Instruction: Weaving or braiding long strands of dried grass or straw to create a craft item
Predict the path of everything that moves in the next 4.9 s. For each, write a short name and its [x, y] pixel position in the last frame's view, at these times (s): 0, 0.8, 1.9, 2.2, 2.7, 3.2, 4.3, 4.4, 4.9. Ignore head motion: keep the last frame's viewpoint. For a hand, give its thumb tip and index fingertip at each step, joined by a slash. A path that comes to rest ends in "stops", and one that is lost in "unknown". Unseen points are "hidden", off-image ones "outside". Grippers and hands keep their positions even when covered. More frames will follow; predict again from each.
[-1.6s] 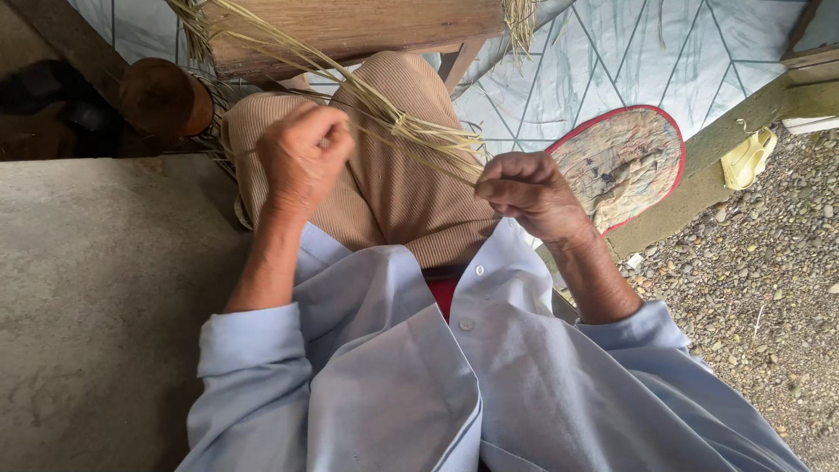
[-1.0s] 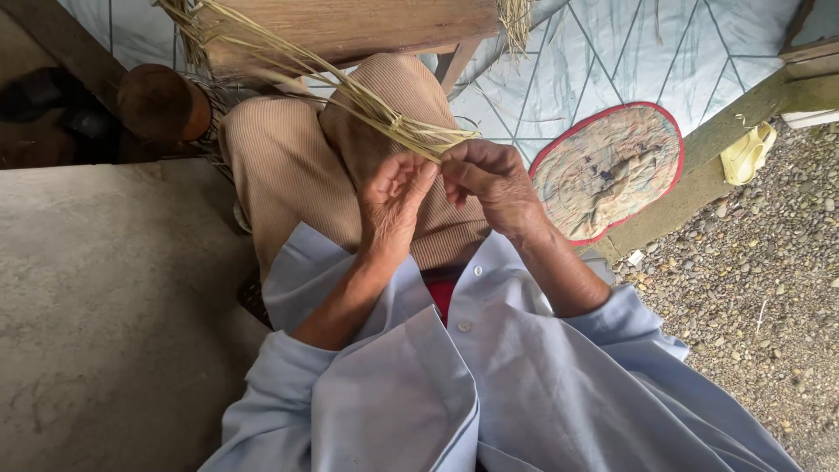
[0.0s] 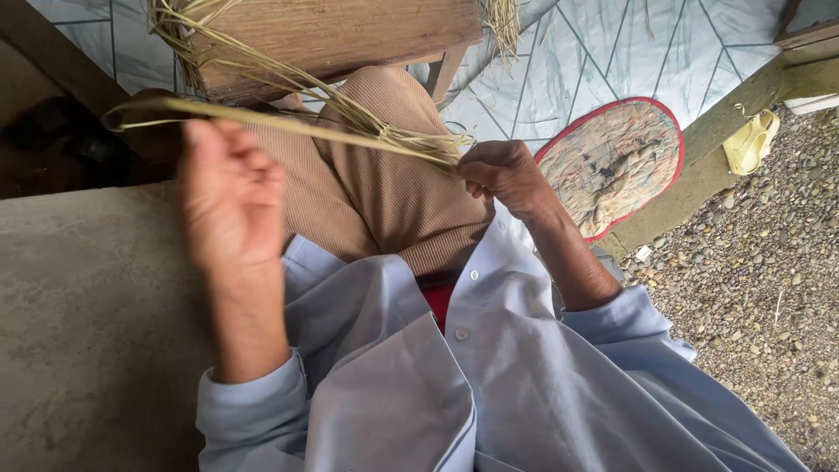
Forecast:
long dried straw strand: [308, 128] [345, 124] [422, 165] [413, 182] [428, 174] [346, 156] [337, 182] [338, 195] [291, 117]
left hand: [197, 127]/[225, 131] [397, 160]/[391, 154] [411, 194]/[413, 194] [415, 193]/[416, 199] [414, 209]/[415, 213] [371, 165]/[363, 174] [372, 190]/[360, 197] [351, 200]/[339, 211] [319, 161]/[319, 172]
right hand: [464, 172]/[458, 170] [417, 194]/[421, 200] [412, 182]/[412, 177] [407, 164]/[406, 158] [397, 107]/[393, 111] [394, 150]/[386, 151] [424, 161]/[419, 162] [434, 155]/[428, 158] [439, 172]/[436, 176]

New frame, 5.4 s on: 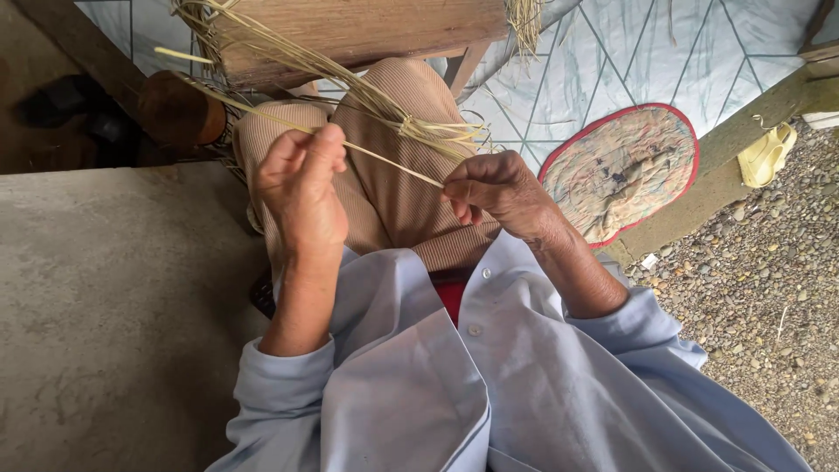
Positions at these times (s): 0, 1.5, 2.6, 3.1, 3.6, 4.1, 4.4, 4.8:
long dried straw strand: [328, 136] [362, 131] [448, 175] [372, 149] [395, 167] [423, 167] [410, 160] [385, 158]
left hand: [332, 125]/[330, 134] [383, 141]/[379, 143] [433, 168]/[439, 166] [296, 95]/[304, 97] [460, 199]/[462, 195] [415, 159]/[412, 165] [370, 137]/[369, 141] [263, 118]/[262, 115]
right hand: [448, 191]/[446, 198] [419, 206]/[425, 218] [468, 196]/[467, 203] [466, 225]/[484, 241] [474, 202]/[476, 207] [480, 213]/[484, 223] [501, 221]/[509, 230] [529, 226]/[526, 232]

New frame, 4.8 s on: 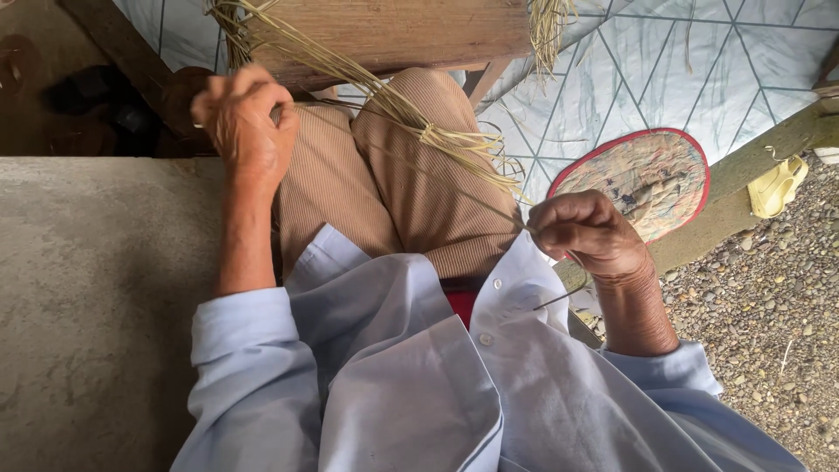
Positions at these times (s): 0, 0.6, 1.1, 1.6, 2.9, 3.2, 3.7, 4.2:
long dried straw strand: [406, 163] [440, 173] [396, 153] [402, 151] [380, 153] [370, 150] [394, 143] [379, 178]
left hand: [289, 117]/[289, 114] [422, 155]/[422, 162] [420, 156]/[414, 167] [443, 182]/[438, 176] [400, 164]/[397, 167] [366, 135]/[366, 148] [450, 173]/[440, 172] [392, 182]/[376, 184]
right hand: [545, 237]/[540, 244] [540, 225]/[524, 216] [451, 197]/[447, 198] [448, 187]/[447, 198] [430, 209]/[433, 219] [427, 218]/[432, 232] [440, 181]/[436, 186] [460, 176]/[455, 182]

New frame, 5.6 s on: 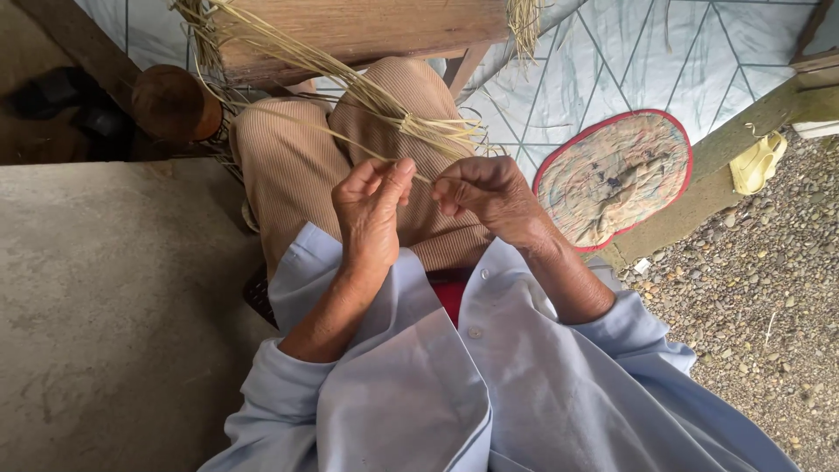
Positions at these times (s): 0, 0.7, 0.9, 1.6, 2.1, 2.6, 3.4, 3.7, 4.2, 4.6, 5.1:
long dried straw strand: [374, 155] [339, 186] [356, 166] [352, 158] [377, 161] [342, 157] [386, 148] [375, 163] [367, 152] [382, 147] [370, 127]
left hand: [413, 163]/[406, 174] [436, 181]/[439, 179] [408, 157]/[416, 159] [373, 161]/[375, 163] [392, 157]/[392, 157] [365, 156]/[361, 158] [339, 140]/[334, 144] [394, 167]/[394, 167] [389, 153]/[381, 163] [302, 126]/[302, 134] [440, 178]/[436, 190]
right hand: [434, 186]/[436, 196] [461, 186]/[459, 203] [475, 184]/[474, 200] [543, 137]/[522, 130] [465, 176]/[462, 185] [574, 144]/[572, 123] [532, 184]/[532, 187] [513, 165]/[503, 142] [476, 197]/[482, 203] [530, 196]/[538, 209] [450, 200]/[453, 201]

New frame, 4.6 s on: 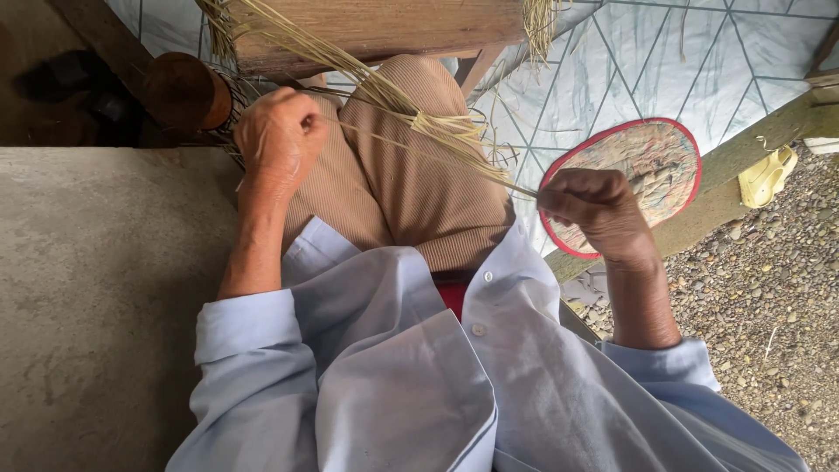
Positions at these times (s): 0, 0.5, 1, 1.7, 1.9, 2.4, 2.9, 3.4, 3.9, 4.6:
long dried straw strand: [393, 143] [383, 123] [375, 116] [379, 125] [372, 129] [370, 117] [345, 127] [420, 172] [406, 141] [406, 129]
left hand: [313, 119]/[313, 127] [450, 177]/[445, 189] [438, 176]/[444, 173] [431, 169]/[430, 163] [430, 171]/[429, 166] [410, 155]/[410, 152] [333, 101]/[336, 103] [448, 193]/[471, 176] [395, 137]/[396, 140] [245, 63]/[225, 36]
right hand: [540, 199]/[548, 213] [460, 200]/[463, 201] [448, 200]/[446, 208] [442, 181]/[441, 198] [437, 183]/[437, 202] [424, 191]/[425, 211] [444, 224]/[445, 240] [473, 196]/[470, 213] [474, 209]/[472, 224] [479, 215]/[477, 231]

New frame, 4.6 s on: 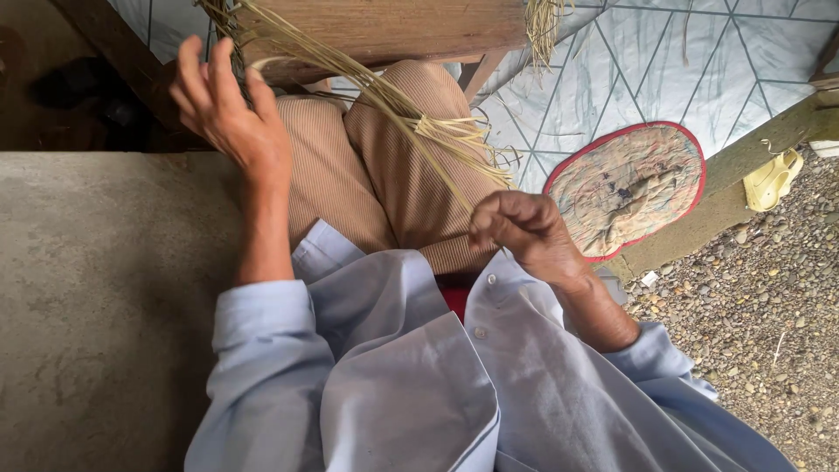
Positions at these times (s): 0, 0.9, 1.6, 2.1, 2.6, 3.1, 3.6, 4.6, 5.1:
long dried straw strand: [406, 132] [386, 132] [368, 198] [362, 128] [388, 189] [359, 146] [407, 187] [356, 160] [319, 117]
left hand: [249, 68]/[230, 42] [447, 163]/[444, 164] [364, 183]/[356, 202] [449, 175]/[441, 169] [402, 181]/[394, 180] [390, 159]/[382, 162] [392, 133]/[401, 142] [177, 53]/[193, 60] [84, 9]/[85, 37]
right hand: [479, 217]/[477, 233] [455, 181]/[442, 179] [501, 165]/[494, 166] [458, 189]/[452, 197] [490, 163]/[482, 164] [439, 196]/[426, 169] [433, 238]/[434, 241] [595, 262]/[573, 249] [587, 192]/[584, 172]

